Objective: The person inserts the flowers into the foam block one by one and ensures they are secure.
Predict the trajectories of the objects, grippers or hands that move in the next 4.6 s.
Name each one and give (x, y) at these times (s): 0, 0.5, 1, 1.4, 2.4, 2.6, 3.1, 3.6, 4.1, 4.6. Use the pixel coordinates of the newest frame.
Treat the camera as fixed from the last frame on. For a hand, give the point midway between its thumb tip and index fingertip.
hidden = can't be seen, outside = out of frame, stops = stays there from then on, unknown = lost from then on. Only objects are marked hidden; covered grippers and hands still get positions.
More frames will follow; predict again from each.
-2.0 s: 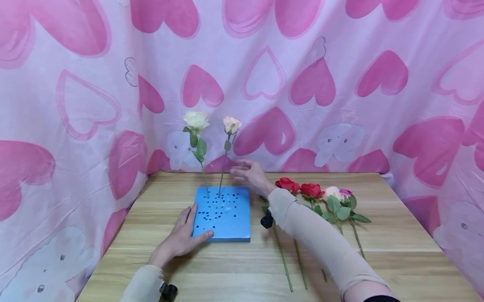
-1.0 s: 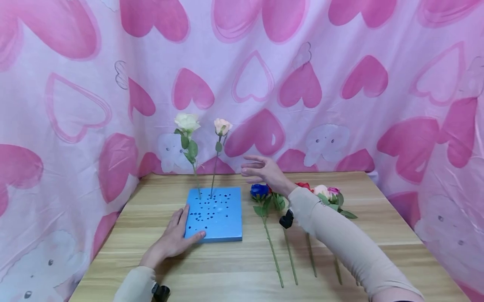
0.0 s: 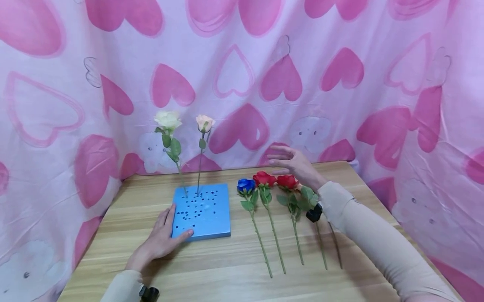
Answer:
magenta pink rose: (333, 233) (333, 233) (333, 233) (333, 233) (333, 233) (333, 233) (331, 214) (335, 212) (334, 213) (342, 203)
right hand: (272, 154) (296, 154) (322, 159) (336, 171) (334, 204) (332, 207) (328, 214) (327, 215) (331, 211) (332, 204)

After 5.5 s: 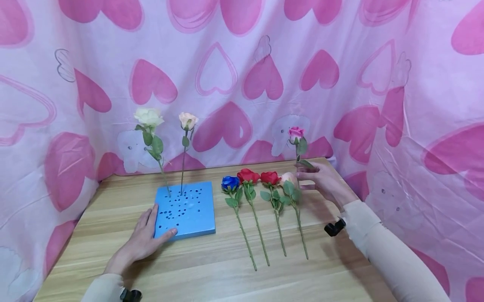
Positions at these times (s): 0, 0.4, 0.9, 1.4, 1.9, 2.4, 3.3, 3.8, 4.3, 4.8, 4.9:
magenta pink rose: (297, 164) (279, 153) (258, 149) (243, 145) (230, 144) (216, 145) (199, 147) stops
right hand: (297, 171) (280, 157) (256, 153) (240, 152) (229, 151) (215, 151) (198, 152) (196, 153) (196, 157) (201, 161) (203, 161)

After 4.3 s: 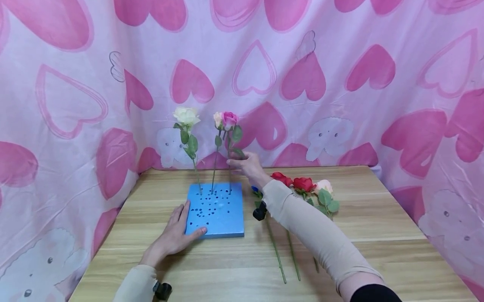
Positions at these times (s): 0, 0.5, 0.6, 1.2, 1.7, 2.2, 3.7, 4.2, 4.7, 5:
right hand: (228, 158) (234, 162) (235, 162) (251, 158) (271, 158) (294, 158) (350, 164) (349, 184) (345, 205) (341, 212)

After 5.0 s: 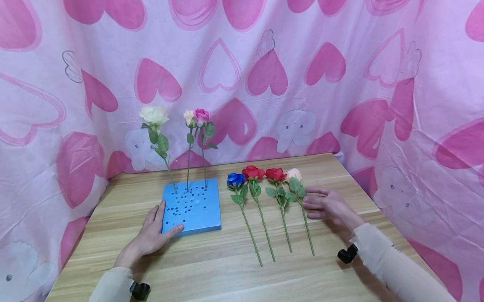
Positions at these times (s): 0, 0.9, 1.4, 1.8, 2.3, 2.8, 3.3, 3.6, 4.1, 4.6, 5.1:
large peach rose: (302, 204) (303, 201) (306, 202) (307, 196) (309, 184) (304, 174) (297, 164) (290, 154) (267, 144) (242, 145) (215, 148)
right hand: (309, 196) (304, 204) (304, 206) (305, 197) (307, 185) (305, 180) (297, 164) (288, 156) (267, 147) (242, 148) (217, 153)

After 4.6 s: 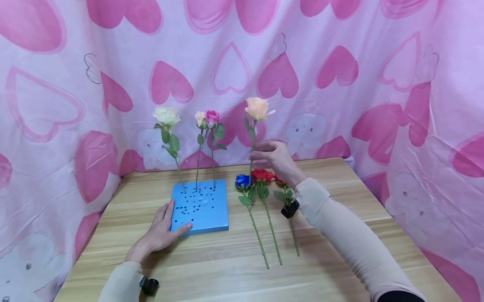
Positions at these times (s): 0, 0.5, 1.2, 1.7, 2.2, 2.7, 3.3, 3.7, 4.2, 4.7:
large peach rose: (253, 146) (226, 149) (202, 153) (191, 157) (183, 160) stops
right hand: (252, 150) (226, 154) (202, 157) (190, 161) (181, 165) (182, 168) (184, 173) (187, 173) (198, 168) (213, 161)

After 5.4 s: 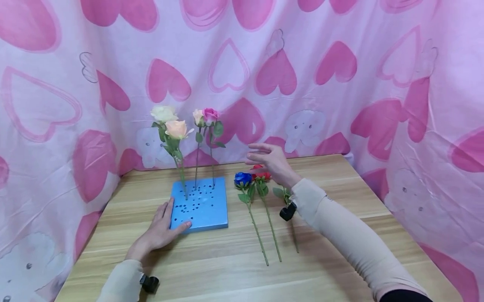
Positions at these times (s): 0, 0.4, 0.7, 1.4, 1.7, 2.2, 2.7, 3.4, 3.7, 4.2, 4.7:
right hand: (248, 150) (268, 150) (278, 151) (297, 153) (299, 161) (294, 180) (293, 190) (293, 198) (294, 200) (295, 199) (293, 194)

